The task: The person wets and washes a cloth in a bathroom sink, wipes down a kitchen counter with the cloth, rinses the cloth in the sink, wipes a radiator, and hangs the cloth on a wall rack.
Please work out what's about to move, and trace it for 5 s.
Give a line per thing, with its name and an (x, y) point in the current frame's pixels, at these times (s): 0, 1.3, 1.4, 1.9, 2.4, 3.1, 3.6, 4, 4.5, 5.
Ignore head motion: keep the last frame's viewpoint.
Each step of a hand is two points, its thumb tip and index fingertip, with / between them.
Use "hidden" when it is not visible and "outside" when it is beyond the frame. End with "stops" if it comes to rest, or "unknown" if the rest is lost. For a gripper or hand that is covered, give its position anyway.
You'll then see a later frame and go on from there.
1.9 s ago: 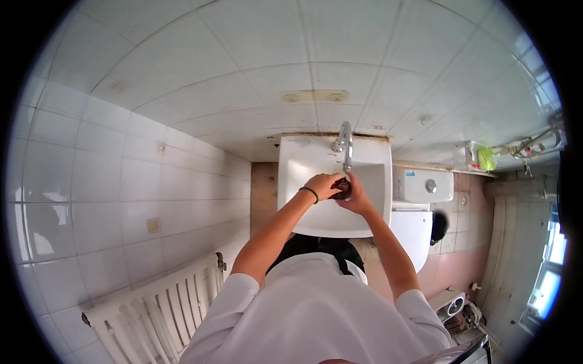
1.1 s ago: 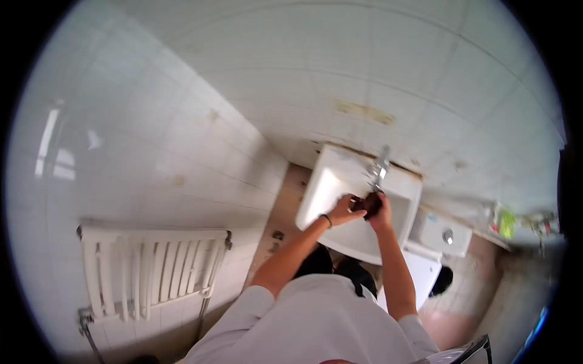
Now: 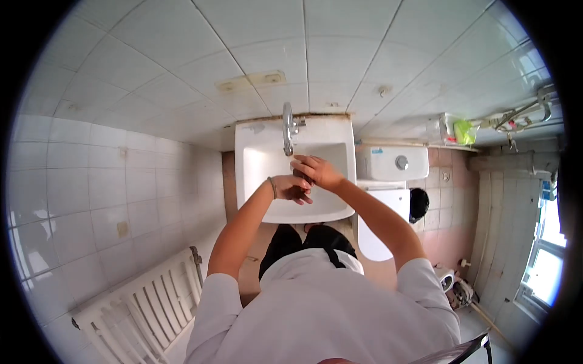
dark red cloth: (302, 181) (301, 182) (304, 181) (300, 171) (295, 170) (352, 276) outside outside outside outside
left hand: (308, 186)/(309, 186) (307, 185)/(306, 187) (312, 189)/(308, 191) (305, 178)/(297, 176) (294, 171)/(289, 170) (341, 287)/(361, 273) outside outside outside outside
right hand: (305, 176)/(293, 164) (303, 174)/(293, 165) (303, 175)/(295, 169) (306, 172)/(308, 172) (301, 174)/(301, 171) (344, 276)/(358, 268) outside outside outside outside

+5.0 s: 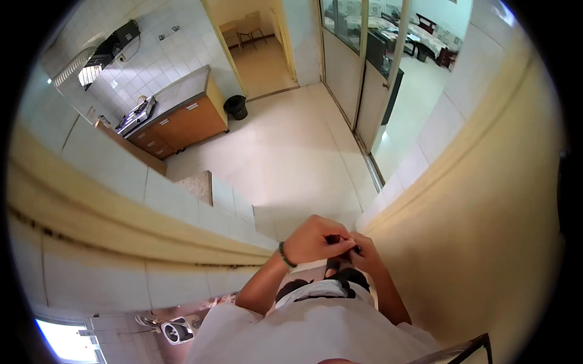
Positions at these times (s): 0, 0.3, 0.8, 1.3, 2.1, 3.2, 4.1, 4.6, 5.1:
dark red cloth: (343, 242) (341, 169) (281, 96) (221, 77) (191, 87) (175, 86) (177, 91) (176, 93) (181, 97)
left hand: (348, 242)/(346, 241) (321, 138)/(320, 137) (254, 88)/(254, 90) (198, 87)/(219, 83) (184, 93)/(187, 95) (165, 94)/(166, 92) (175, 93)/(174, 91) (175, 94)/(173, 93) (181, 98)/(180, 97)
right hand: (349, 250)/(343, 242) (360, 171)/(358, 167) (301, 95)/(305, 98) (231, 54)/(227, 62) (197, 79)/(196, 80) (187, 80)/(186, 81) (176, 92)/(179, 88) (176, 94)/(176, 91) (181, 97)/(182, 95)

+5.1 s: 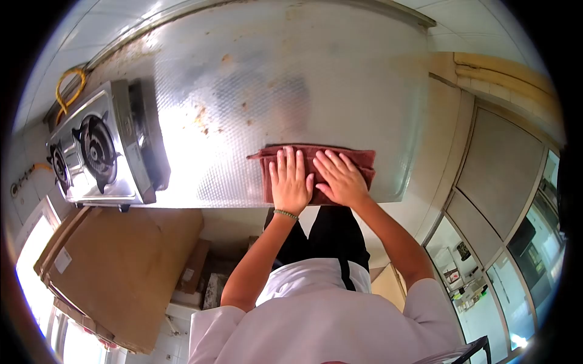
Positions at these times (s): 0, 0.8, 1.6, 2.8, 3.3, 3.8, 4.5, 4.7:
dark red cloth: (316, 174) (398, 45) (365, 192) (391, 107) (393, 40) (379, 88) (323, 191) (322, 192)
left hand: (311, 174)/(297, 151) (398, 36)/(388, 12) (362, 189)/(357, 169) (388, 99)/(376, 73) (396, 37)/(381, 12) (376, 83)/(364, 56) (315, 192)/(305, 172) (316, 192)/(305, 171)
right hand: (320, 185)/(317, 158) (409, 45)/(404, 24) (369, 192)/(373, 176) (396, 102)/(406, 81) (401, 36)/(405, 20) (381, 82)/(390, 61) (322, 191)/(333, 173) (322, 191)/(332, 171)

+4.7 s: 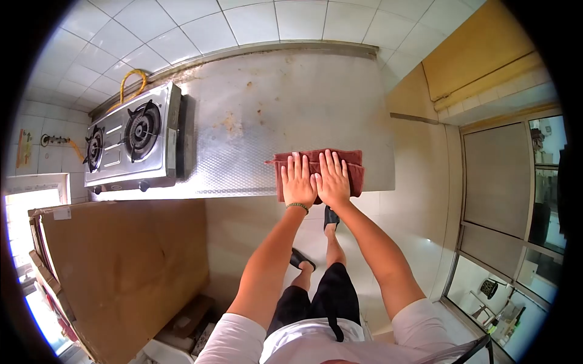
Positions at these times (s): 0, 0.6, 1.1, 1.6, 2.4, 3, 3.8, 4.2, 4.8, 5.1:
dark red cloth: (318, 175) (313, 133) (307, 89) (304, 71) (300, 166) (283, 162) (274, 84) (272, 72) (260, 125) (244, 173)
left hand: (312, 175)/(302, 156) (307, 129)/(296, 113) (301, 85)/(291, 72) (296, 67)/(287, 57) (292, 164)/(282, 145) (277, 159)/(268, 141) unknown
right hand: (318, 174)/(323, 154) (312, 127)/(315, 110) (305, 84)/(310, 70) (300, 65)/(303, 54) (297, 162)/(303, 143) (282, 158)/(287, 139) (271, 79)/(275, 67) (270, 68)/(274, 56) (258, 121)/(264, 102) (242, 171)/(247, 151)

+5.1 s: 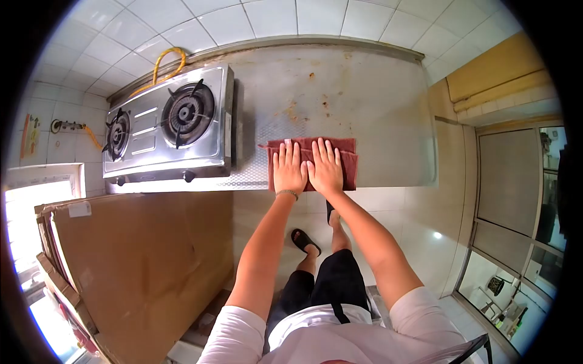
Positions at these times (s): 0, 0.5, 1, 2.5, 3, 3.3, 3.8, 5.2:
dark red cloth: (312, 165) (304, 163) (300, 105) (287, 134) (313, 181) (378, 183) (459, 258) outside
right hand: (310, 162)/(316, 142) (302, 159)/(306, 140) (298, 99)/(301, 84) (281, 131)/(287, 112) (319, 195)/(314, 178) (390, 189)/(387, 179) (463, 266)/(466, 256) outside

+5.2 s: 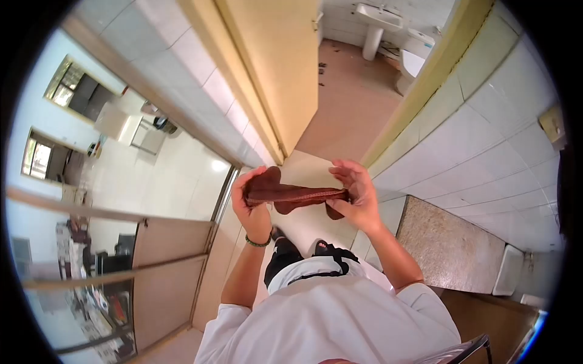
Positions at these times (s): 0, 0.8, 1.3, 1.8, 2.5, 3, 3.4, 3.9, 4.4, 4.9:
dark red cloth: (293, 194) (345, 33) (378, 2) (390, 6) (379, 3) (380, 0) (381, 4) (381, 4) (385, 2) (378, 10)
left hand: (261, 187)/(253, 175) (341, 35)/(347, 25) outside (376, 4)/(378, 9) (377, 0)/(379, 3) outside/(382, 2) (383, 1)/(385, 4) (380, 6)/(383, 10) (383, 2)/(389, 6) (380, 14)/(384, 16)
right hand: (335, 199)/(342, 166) outside (386, 6)/(388, 6) outside/(394, 2) (387, 1)/(387, 3) (387, 2)/(387, 2) (387, 3)/(387, 7) outside/(383, 0) outside (377, 3)/(380, 4)

